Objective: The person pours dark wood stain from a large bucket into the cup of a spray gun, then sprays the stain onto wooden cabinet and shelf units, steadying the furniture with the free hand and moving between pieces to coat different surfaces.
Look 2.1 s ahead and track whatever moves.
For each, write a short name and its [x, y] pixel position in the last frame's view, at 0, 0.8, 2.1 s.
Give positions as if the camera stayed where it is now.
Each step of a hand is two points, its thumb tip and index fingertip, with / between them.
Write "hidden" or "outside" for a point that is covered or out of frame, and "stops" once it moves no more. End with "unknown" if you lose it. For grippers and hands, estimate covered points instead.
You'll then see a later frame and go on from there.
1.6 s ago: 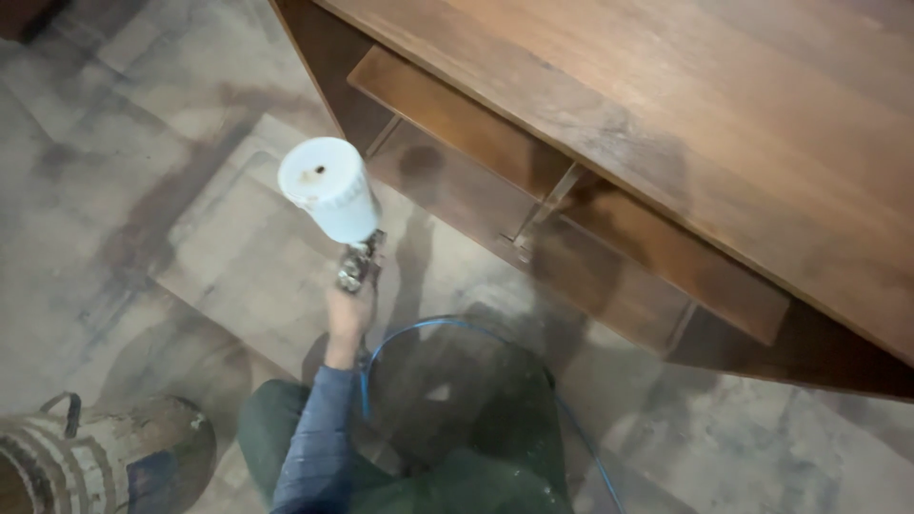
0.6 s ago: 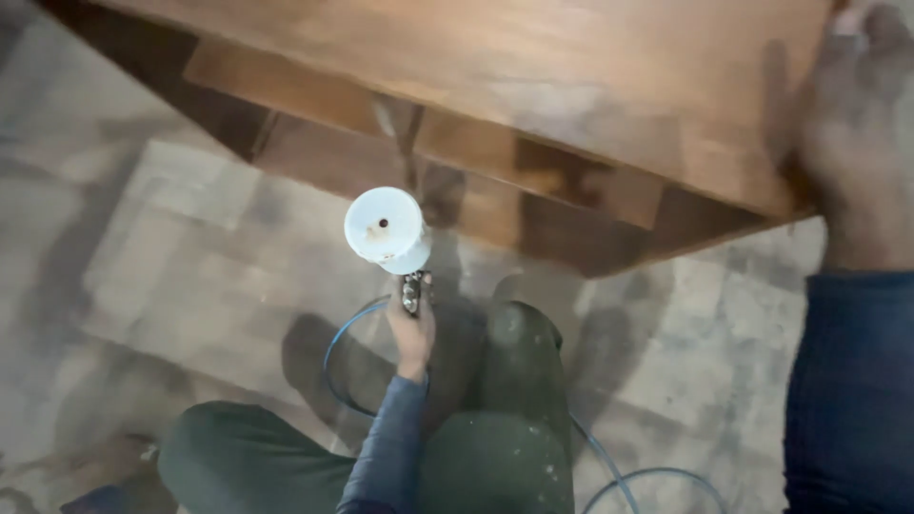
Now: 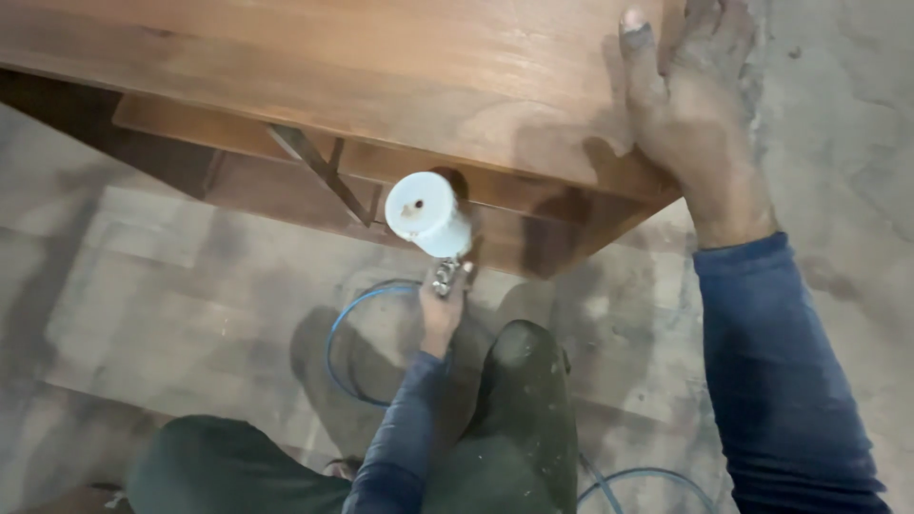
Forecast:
spray gun with white cup: [438, 236] [439, 246] [392, 256]
left hand: [464, 270]/[455, 258] [468, 291]/[464, 287] [418, 300]/[403, 287]
right hand: [628, 31]/outside [612, 44]/[687, 3] [612, 47]/[670, 17]

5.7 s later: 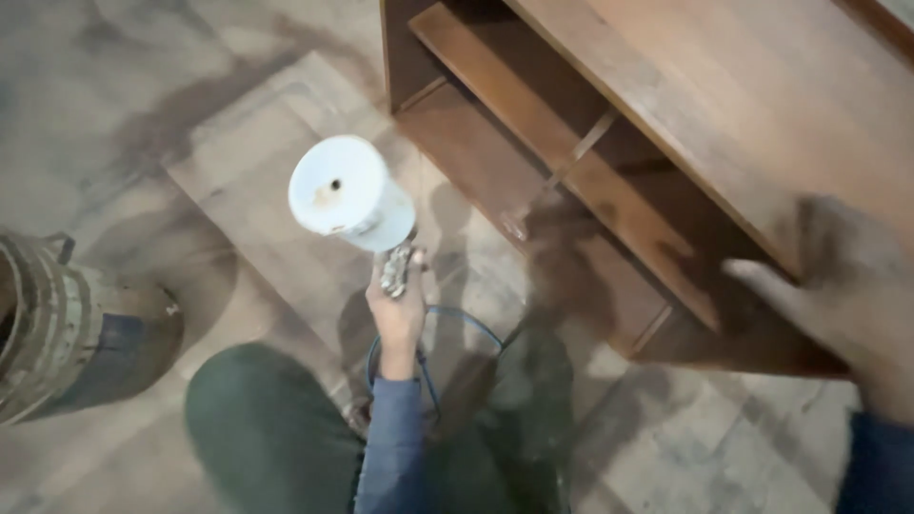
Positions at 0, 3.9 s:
spray gun with white cup: [371, 218] [310, 180]
left hand: [415, 257]/[406, 244] [377, 213]/[368, 217]

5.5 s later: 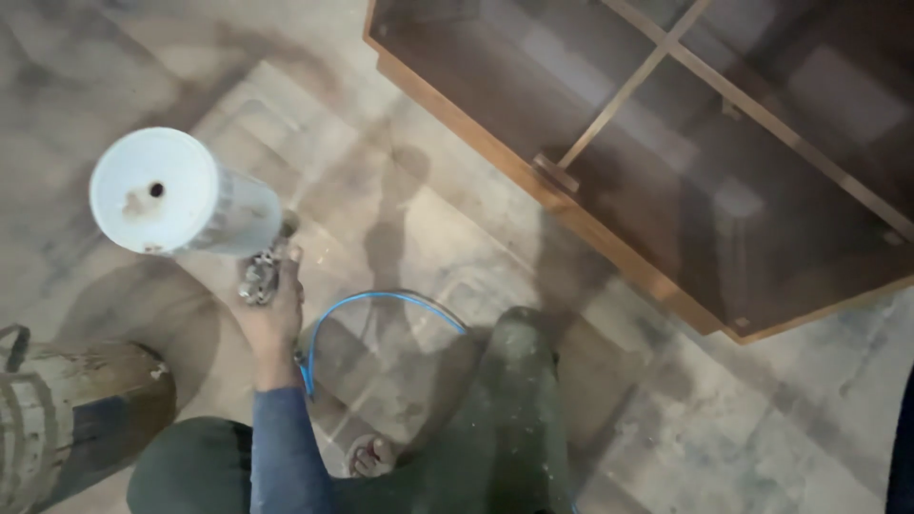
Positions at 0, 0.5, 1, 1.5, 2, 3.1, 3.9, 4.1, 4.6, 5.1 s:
spray gun with white cup: [221, 214] [340, 273] [340, 245] [321, 275] [274, 200] [164, 69] [750, 297] [779, 373] [698, 280] [666, 308]
wooden shelf unit: hidden hidden [622, 78] [648, 87] [825, 50] stops
left hand: [296, 257]/[279, 256] [371, 321]/[364, 307] [385, 299]/[385, 281] [388, 308]/[372, 296] [364, 232]/[334, 224] [272, 60]/[282, 80] [867, 358]/[822, 340] outside/[899, 415] [768, 332]/[740, 325] [778, 389]/[768, 401]

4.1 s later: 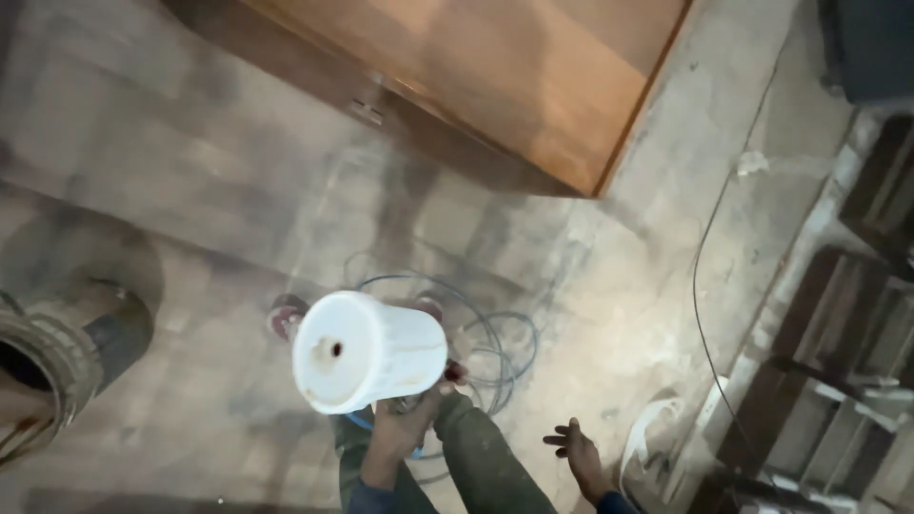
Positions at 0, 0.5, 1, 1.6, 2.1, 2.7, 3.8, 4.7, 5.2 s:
spray gun with white cup: [390, 357] [410, 258] [377, 291] [417, 253] [262, 316] [285, 252] [227, 181] [207, 189] [270, 231]
left hand: [447, 385]/[441, 366] [444, 291]/[434, 284] [430, 335]/[431, 338] [451, 297]/[439, 296] [343, 310]/[337, 306] [339, 264]/[335, 264] [271, 236]/[268, 229] [264, 256]/[265, 244] [309, 279]/[297, 271]
right hand: [573, 417]/[556, 427] [533, 462]/[515, 473] [533, 461]/[513, 472] [541, 457]/[520, 468] [543, 455]/[522, 468] [549, 450]/[532, 463] unknown

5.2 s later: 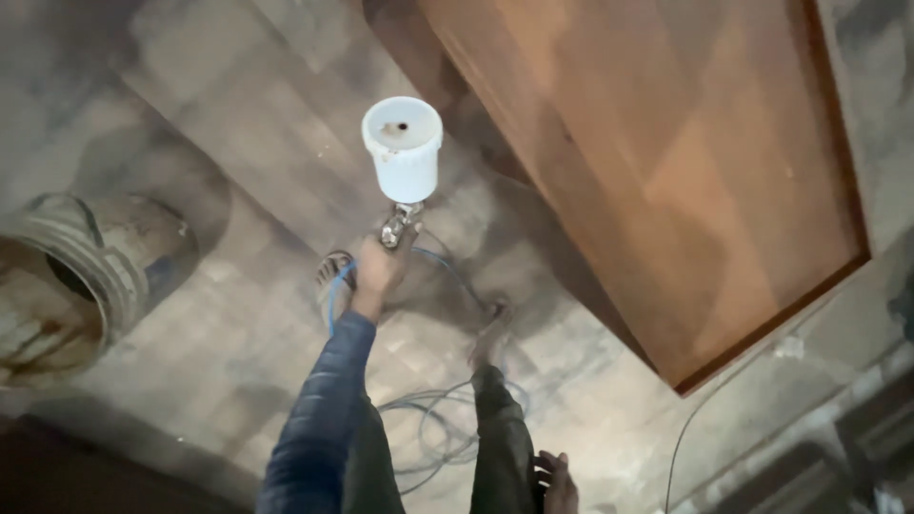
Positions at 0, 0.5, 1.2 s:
spray gun with white cup: [404, 171] [422, 277] [469, 347]
left hand: [417, 234]/[404, 220] [422, 322]/[406, 312] [456, 351]/[431, 327]
right hand: [566, 457]/[544, 456] [634, 283]/[624, 281] [538, 252]/[549, 236]

